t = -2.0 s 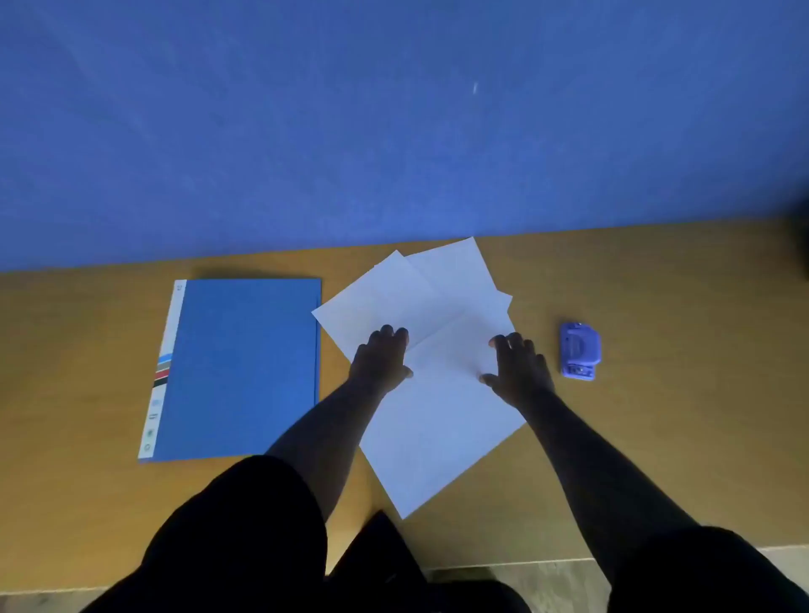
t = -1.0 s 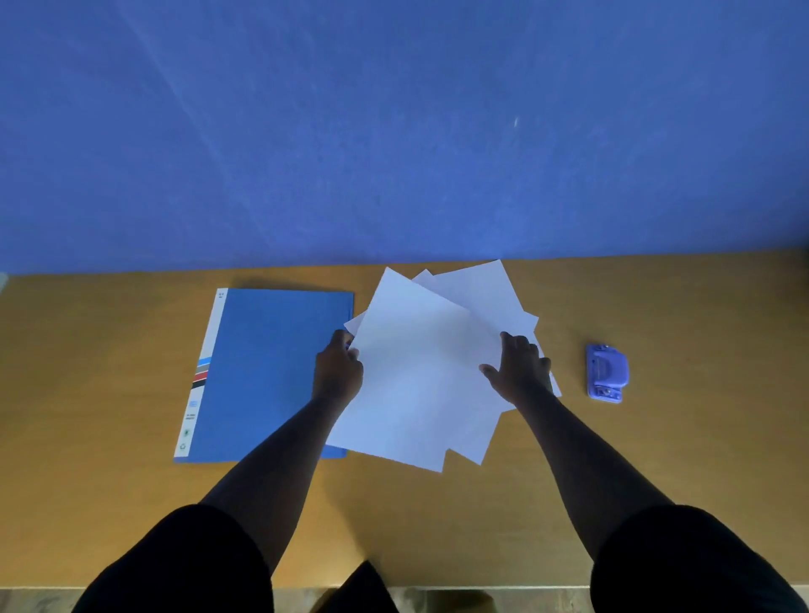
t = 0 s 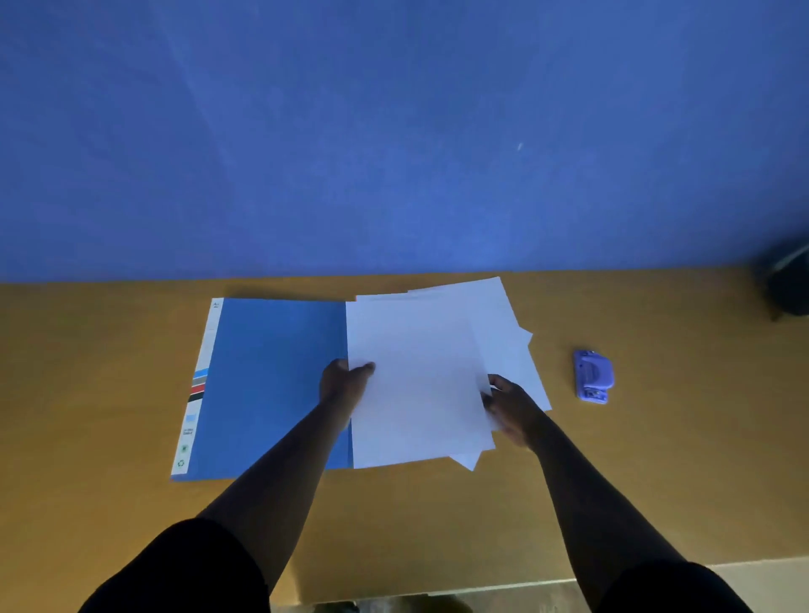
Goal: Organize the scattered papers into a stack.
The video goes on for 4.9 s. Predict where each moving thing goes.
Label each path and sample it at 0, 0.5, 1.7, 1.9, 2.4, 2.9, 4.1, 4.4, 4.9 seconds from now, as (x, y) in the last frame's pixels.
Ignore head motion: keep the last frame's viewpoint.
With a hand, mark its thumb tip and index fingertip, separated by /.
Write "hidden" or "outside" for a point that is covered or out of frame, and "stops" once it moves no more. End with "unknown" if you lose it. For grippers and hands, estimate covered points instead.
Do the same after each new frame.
white paper sheets stack: (415, 380) (407, 377) (383, 379) (376, 384) (389, 380) (388, 363) (376, 380) stops
white paper sheet: (496, 348) (486, 350) (499, 320) (470, 330) (417, 374) (401, 356) (384, 377) stops
white paper sheet: (469, 459) (469, 459) (469, 459) (469, 459) (469, 459) (469, 459) (472, 383) stops
left hand: (372, 364)/(367, 371) (377, 363)/(373, 357) (336, 370)/(359, 344) (350, 361)/(360, 351) (365, 362)/(364, 358) (345, 350)/(345, 340) (331, 364)/(335, 356) stops
right hand: (477, 399)/(471, 386) (514, 377)/(511, 372) (546, 347)/(548, 341) (520, 357)/(518, 351) (468, 385)/(469, 384) (463, 396)/(516, 382) (472, 399)/(493, 397) unknown

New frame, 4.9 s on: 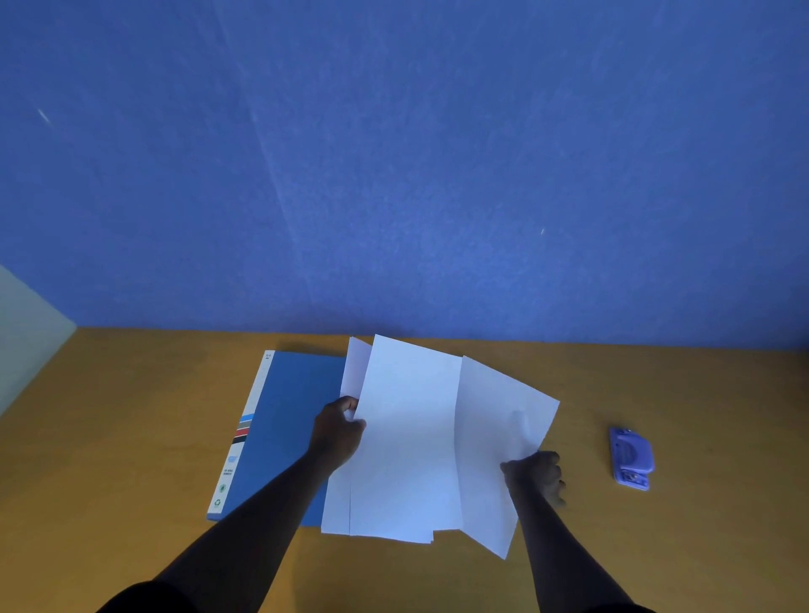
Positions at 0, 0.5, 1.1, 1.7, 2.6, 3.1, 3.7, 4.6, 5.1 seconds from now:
white paper sheets stack: (398, 440) (395, 442) (395, 440) (456, 426) (464, 388) (466, 374) (473, 381) (474, 385) (472, 376)
white paper sheet: (493, 449) (501, 445) (492, 417) (461, 422) hidden hidden hidden hidden hidden
left hand: (362, 420)/(365, 411) (358, 422)/(359, 401) (385, 404)/(396, 408) (421, 401)/(428, 388) (418, 381)/(420, 363) (432, 370)/(425, 358) (441, 373)/(433, 363) (445, 396)/(433, 375) (445, 387)/(433, 375)
right hand: (502, 466)/(529, 464) (538, 430)/(545, 431) (531, 399)/(533, 411) (495, 401)/(481, 412) (506, 388)/(506, 374) (500, 382)/(503, 367) (500, 389)/(503, 377) (491, 406)/(503, 381) (490, 400)/(500, 381)

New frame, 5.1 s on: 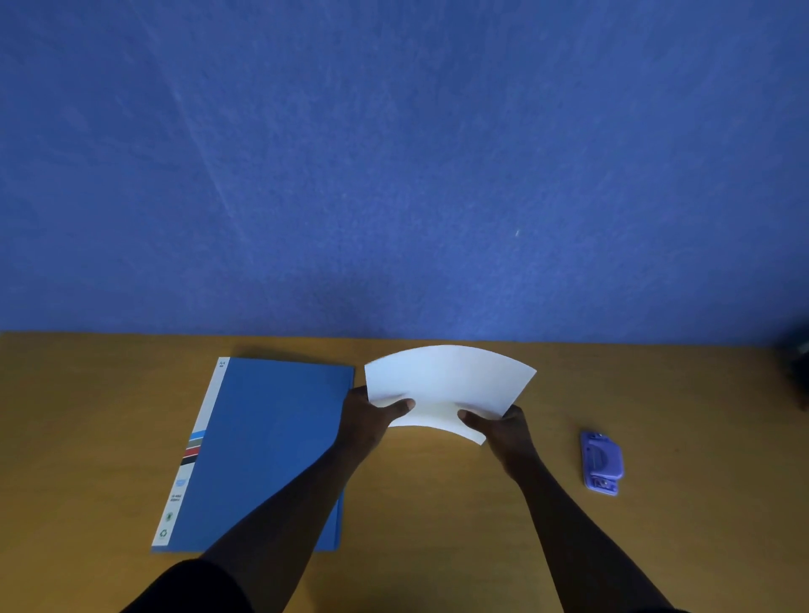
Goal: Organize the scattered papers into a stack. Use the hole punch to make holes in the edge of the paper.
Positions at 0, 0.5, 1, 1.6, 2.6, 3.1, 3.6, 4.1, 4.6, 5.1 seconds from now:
white paper sheets stack: (442, 389) (444, 382) (395, 358) (419, 373) (449, 384) (451, 382) (447, 390) (437, 396) (444, 415) (460, 403)
left hand: (413, 403)/(400, 388) (412, 393)/(399, 381) (372, 368)/(358, 360) (367, 381)/(358, 376) (383, 391)/(379, 388) (394, 392)/(383, 389) (390, 395)/(381, 389) (381, 422)/(379, 408) (387, 448)/(384, 426) (418, 436)/(406, 411)
right hand: (460, 415)/(471, 393) (464, 403)/(472, 382) (468, 390)/(482, 373) (473, 393)/(478, 378) (493, 403)/(501, 390) (496, 402)/(505, 389) (496, 400)/(504, 392) (489, 400)/(490, 392) (499, 418)/(500, 402) (570, 419)/(576, 423)

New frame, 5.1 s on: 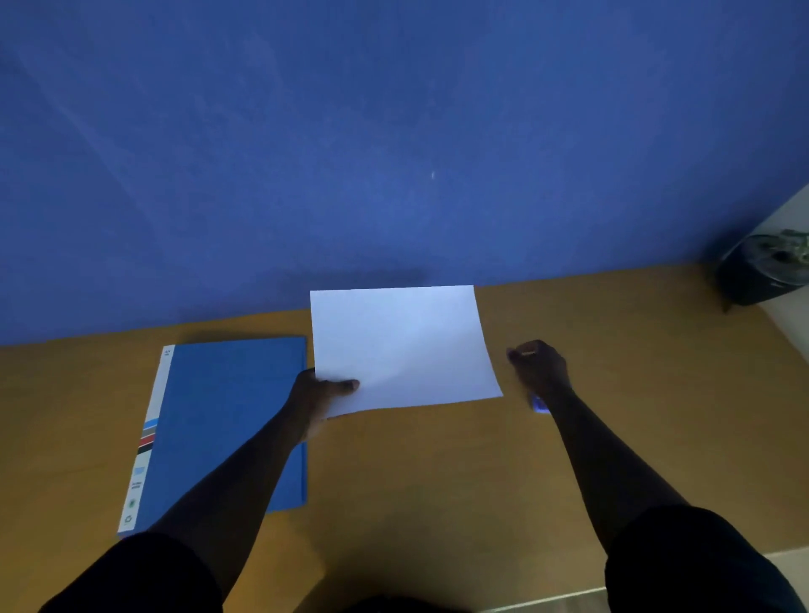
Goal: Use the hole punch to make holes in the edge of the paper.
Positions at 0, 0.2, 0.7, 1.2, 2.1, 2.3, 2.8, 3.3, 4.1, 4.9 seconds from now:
white paper sheets stack: (401, 349) (404, 347) (387, 339) (341, 344) (309, 351) (308, 351) (311, 356) (311, 357) (312, 351) (308, 347)
purple hole punch: (540, 402) (543, 384) (534, 388) (455, 403) (359, 425) (361, 425) (359, 426) (355, 426) (349, 421) (356, 408)
left hand: (362, 386)/(350, 365) (366, 381)/(353, 362) (354, 376)/(339, 362) (310, 389)/(299, 379) (285, 402)/(273, 389) (284, 402)/(272, 389) (287, 409)/(272, 395) (289, 409)/(274, 394) (289, 403)/(277, 388) (290, 399)/(275, 388)
right hand: (509, 349)/(517, 352) (540, 375)/(561, 369) (531, 381)/(546, 393) (461, 394)/(459, 397) (373, 402)/(374, 402) (374, 403)/(376, 403) (367, 401)/(372, 403) (361, 405)/(365, 404) (357, 400)/(362, 398) (366, 383)/(372, 387)

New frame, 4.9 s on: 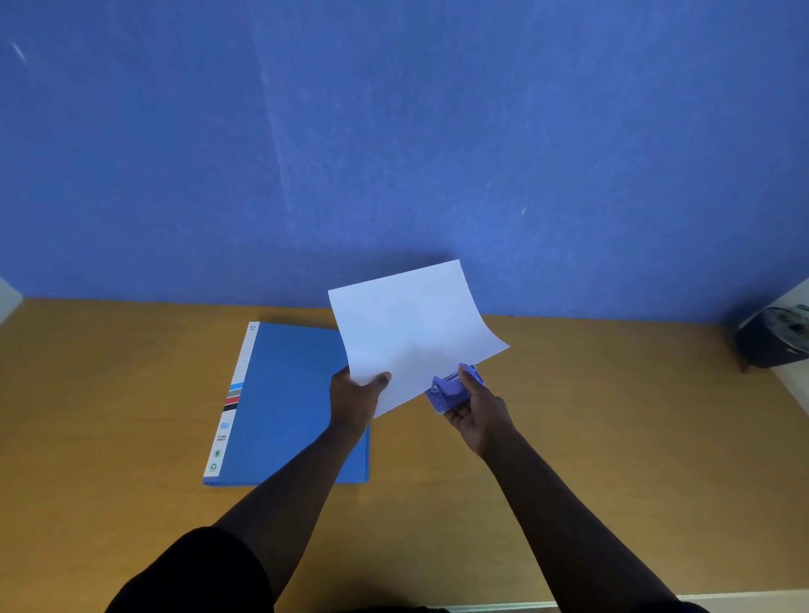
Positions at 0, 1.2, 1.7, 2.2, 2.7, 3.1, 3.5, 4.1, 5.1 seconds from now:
white paper sheets stack: (412, 334) (410, 325) (427, 322) (420, 331) (423, 334) (427, 335) (424, 336) (420, 335) (423, 327)

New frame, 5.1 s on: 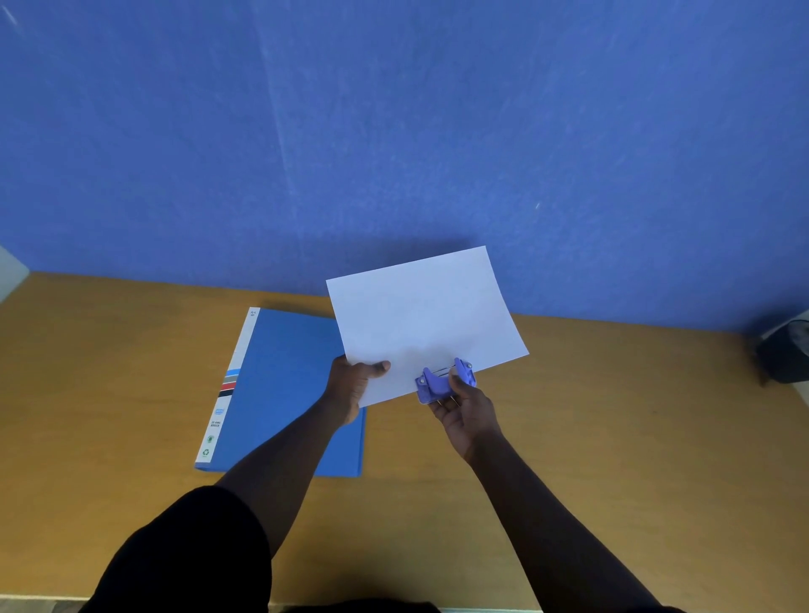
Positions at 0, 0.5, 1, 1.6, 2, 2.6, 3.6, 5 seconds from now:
white paper sheets stack: (423, 324) (424, 325) (424, 325) (423, 326) (424, 324) (426, 326) (443, 326) (446, 332)
purple hole punch: (445, 380) (446, 382) (446, 382) (445, 383) (446, 383) (447, 384) (461, 397) (522, 442)
left hand: (392, 367)/(383, 355) (393, 370)/(383, 359) (392, 370)/(384, 358) (393, 371)/(384, 359) (393, 372)/(385, 358) (396, 373)/(388, 361) (405, 366)/(399, 353) (406, 362)/(396, 346)
right hand: (445, 376)/(444, 372) (445, 378)/(445, 375) (446, 377)/(446, 374) (446, 379)/(446, 377) (447, 381)/(447, 378) (446, 382)/(448, 379) (468, 389)/(458, 384) (519, 437)/(525, 440)

